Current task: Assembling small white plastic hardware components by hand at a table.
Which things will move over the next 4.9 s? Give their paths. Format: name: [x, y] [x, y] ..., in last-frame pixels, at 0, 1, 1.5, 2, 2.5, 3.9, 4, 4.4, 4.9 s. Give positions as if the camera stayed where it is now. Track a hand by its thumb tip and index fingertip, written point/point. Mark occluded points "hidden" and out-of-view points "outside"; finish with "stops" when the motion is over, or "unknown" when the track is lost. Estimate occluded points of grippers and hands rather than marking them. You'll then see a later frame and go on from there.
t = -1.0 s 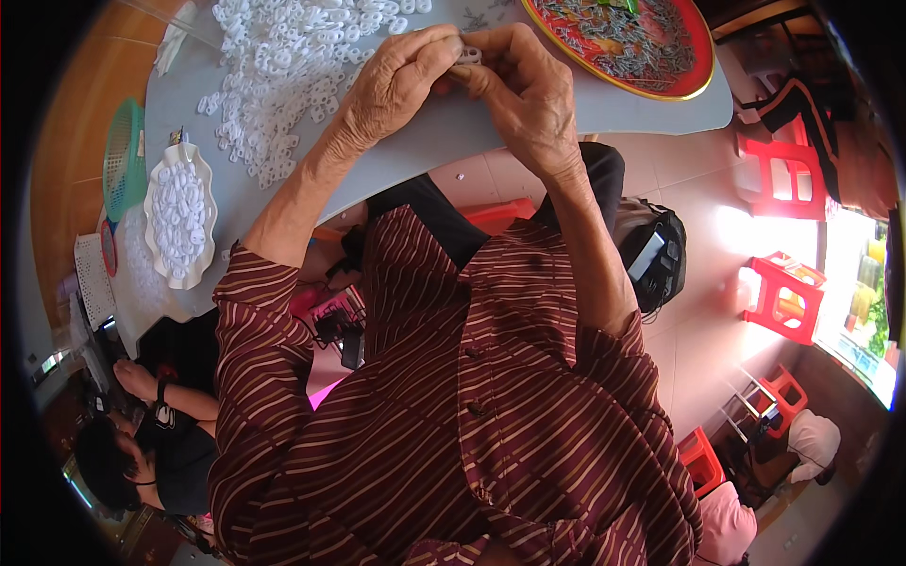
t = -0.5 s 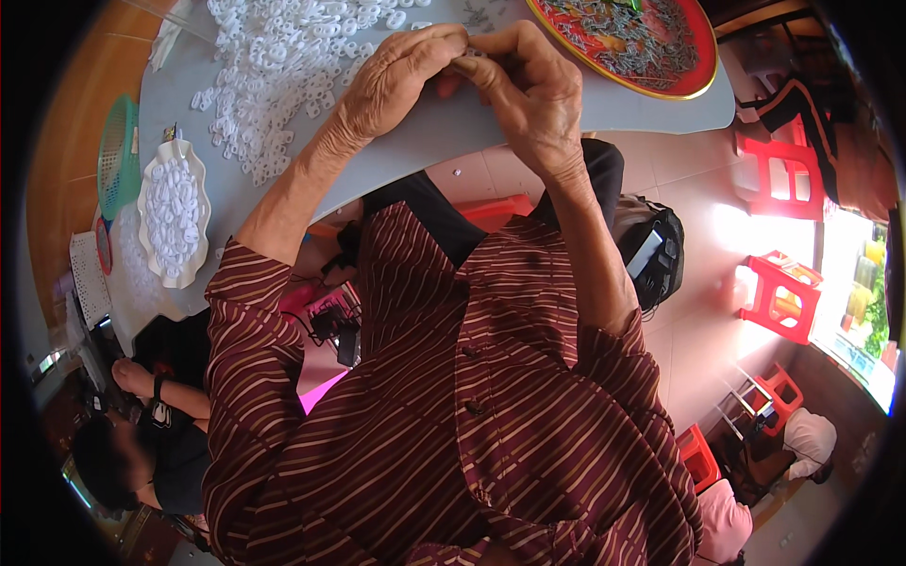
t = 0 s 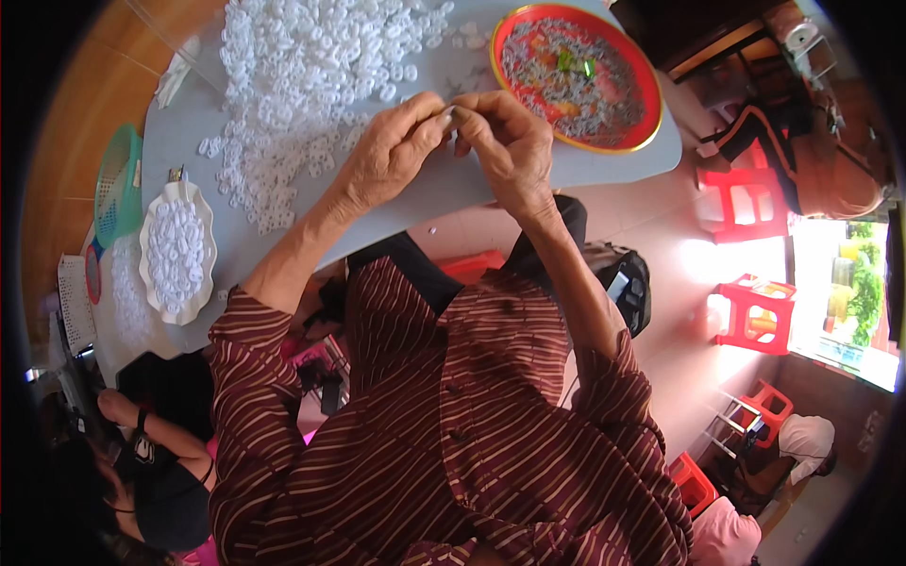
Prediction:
small metal clip: hidden hidden hidden [429, 109] [439, 124] [450, 106] stops
left hand: [445, 115]/[443, 122] [347, 67]/[372, 86] [360, 69]/[381, 84] [369, 76]/[375, 84] [405, 96]/[412, 88] [432, 113]/[431, 115] [434, 114]/[432, 115] [437, 106]/[436, 115] [439, 109]/[439, 115]
right hand: [462, 110]/[459, 104] [459, 57]/[469, 55] [457, 59]/[468, 59] [441, 111]/[442, 100] [448, 130]/[447, 112] [459, 111]/[457, 90] [457, 113]/[456, 91] [460, 111]/[462, 85] [461, 111]/[463, 87]

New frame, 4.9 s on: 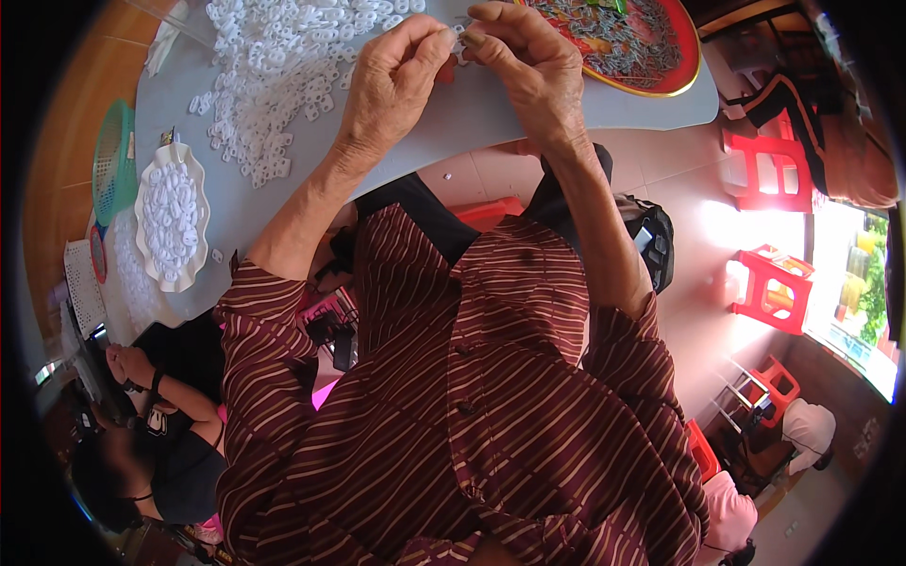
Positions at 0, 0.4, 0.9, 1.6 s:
left hand: [450, 38]/[450, 46] [444, 34]/[448, 46] [464, 52]/[472, 54] [461, 49]/[474, 50]
right hand: [475, 40]/[476, 15] [474, 38]/[469, 25] [477, 36]/[480, 45] [479, 38]/[479, 44]

